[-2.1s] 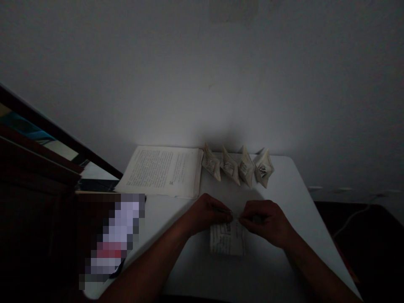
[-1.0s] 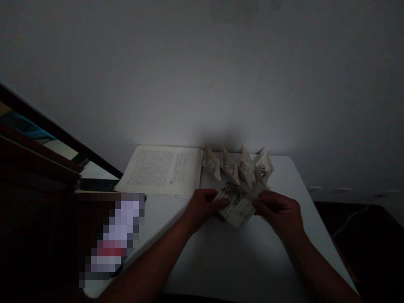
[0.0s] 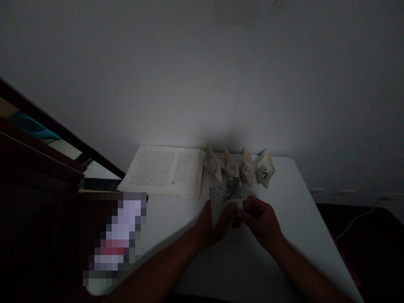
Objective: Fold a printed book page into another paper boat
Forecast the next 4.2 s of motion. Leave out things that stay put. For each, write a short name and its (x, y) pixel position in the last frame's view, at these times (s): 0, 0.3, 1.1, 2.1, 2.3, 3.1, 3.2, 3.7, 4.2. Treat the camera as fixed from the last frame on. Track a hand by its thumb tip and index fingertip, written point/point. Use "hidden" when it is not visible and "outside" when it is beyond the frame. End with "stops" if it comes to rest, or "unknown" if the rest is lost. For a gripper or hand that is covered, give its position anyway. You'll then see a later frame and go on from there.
folded printed book page: (226, 198) (230, 203) (237, 214) (235, 209) (234, 210) (233, 203) stops
left hand: (237, 204)/(239, 220) (239, 205)/(240, 230) (230, 221)/(229, 215) (240, 216)/(239, 226) (242, 220)/(238, 230) (238, 210)/(243, 221) (239, 210)/(244, 221) (238, 212)/(241, 224) (236, 211)/(242, 218)
right hand: (236, 214)/(246, 215) (237, 214)/(248, 215) (237, 206)/(238, 225) (239, 207)/(232, 222) (238, 208)/(231, 223) (239, 211)/(238, 205) stops

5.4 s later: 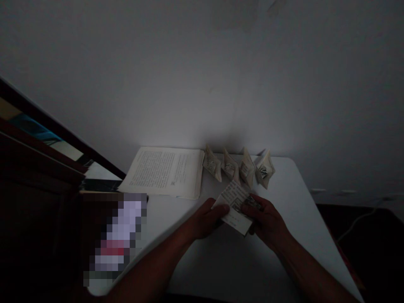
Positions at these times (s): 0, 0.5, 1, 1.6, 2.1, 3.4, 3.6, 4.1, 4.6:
folded printed book page: (236, 207) (238, 207) (239, 207) (237, 212) (236, 214) (233, 218) (234, 211) (235, 214) (237, 215)
left hand: (231, 207)/(234, 219) (229, 201)/(231, 218) (225, 198)/(221, 217) (227, 199)/(223, 213) (227, 201)/(233, 199) (225, 199)/(230, 192) (222, 199)/(227, 186) (232, 244)/(239, 216) (232, 234)/(236, 219)
right hand: (242, 207)/(241, 207) (242, 206)/(241, 205) (243, 207)/(242, 206) (240, 210)/(241, 212) (238, 213)/(239, 214) (237, 214)/(237, 218) (238, 209)/(236, 213) (238, 208)/(236, 214) (254, 222)/(252, 213)

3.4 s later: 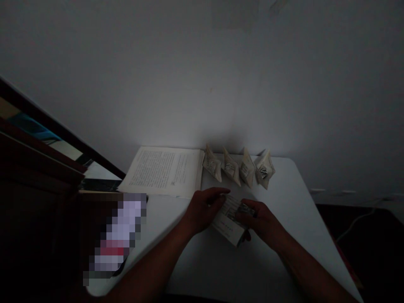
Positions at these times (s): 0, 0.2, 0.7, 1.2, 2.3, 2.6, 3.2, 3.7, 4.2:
left hand: (224, 199)/(230, 192) (222, 199)/(227, 186) (232, 244)/(239, 216) (231, 234)/(235, 219) (223, 224)/(222, 225) (220, 224)/(222, 223) (230, 235)/(224, 223) (234, 244)/(233, 245) (232, 247)/(234, 242)
right hand: (237, 214)/(236, 218) (238, 209)/(236, 213) (238, 208)/(236, 214) (253, 222)/(251, 213) (250, 225)/(242, 220) (251, 225)/(244, 220) (243, 236)/(244, 217) (241, 241)/(236, 241) (240, 241)/(234, 239)

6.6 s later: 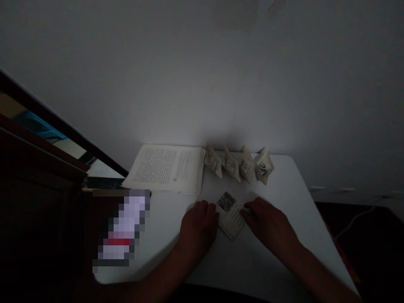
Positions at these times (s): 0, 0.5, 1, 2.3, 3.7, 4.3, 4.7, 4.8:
left hand: (217, 216)/(215, 216) (226, 233)/(232, 224) (228, 234)/(232, 224) (222, 229)/(231, 210) (238, 238)/(234, 210) (235, 241)/(235, 210) (236, 238)/(231, 204) (237, 237)/(230, 203)
right hand: (243, 213)/(243, 211) (242, 230)/(230, 219) (238, 230)/(228, 218) (228, 191)/(235, 198) (238, 229)/(242, 211) (251, 214)/(251, 210) (238, 225)/(234, 206) (234, 225)/(229, 205)

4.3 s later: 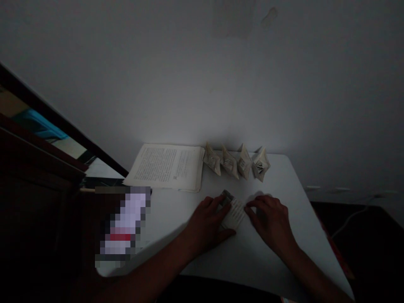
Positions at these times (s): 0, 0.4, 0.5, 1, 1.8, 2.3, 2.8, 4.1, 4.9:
left hand: (233, 235)/(233, 206) (234, 231)/(229, 200) (234, 230)/(228, 199) (213, 208)/(215, 198) (228, 207)/(228, 190) (220, 200)/(215, 199) (226, 240)/(230, 216) (220, 212)/(214, 213) (219, 206)/(212, 211)
right hand: (248, 210)/(249, 206) (236, 219)/(232, 201) (232, 220)/(227, 201) (232, 221)/(226, 200) (233, 221)/(227, 202) (243, 216)/(235, 204) (244, 229)/(239, 218) (247, 217)/(243, 217) (242, 208)/(244, 213)

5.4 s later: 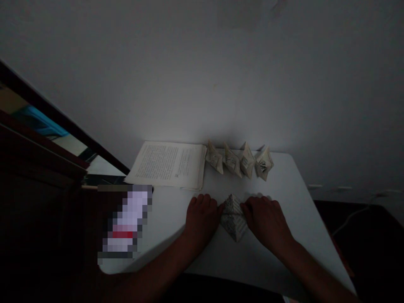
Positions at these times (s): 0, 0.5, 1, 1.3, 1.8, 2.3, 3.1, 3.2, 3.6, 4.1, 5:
left hand: (221, 205)/(214, 210) (221, 205)/(214, 210) (221, 205)/(214, 210) (222, 205)/(214, 210) (222, 205)/(214, 210) (222, 205)/(214, 210) (221, 205)/(214, 210) (221, 205)/(214, 210) (221, 205)/(214, 210) (221, 205)/(214, 210) (231, 211)/(216, 207)
right hand: (244, 205)/(248, 211) (244, 205)/(249, 211) (244, 205)/(249, 210) (244, 205)/(248, 210) (244, 205)/(248, 210) (244, 209)/(234, 196) (236, 202)/(235, 199) (235, 201)/(235, 199) (236, 206)/(234, 198) (237, 212)/(234, 197) (237, 214)/(234, 197)

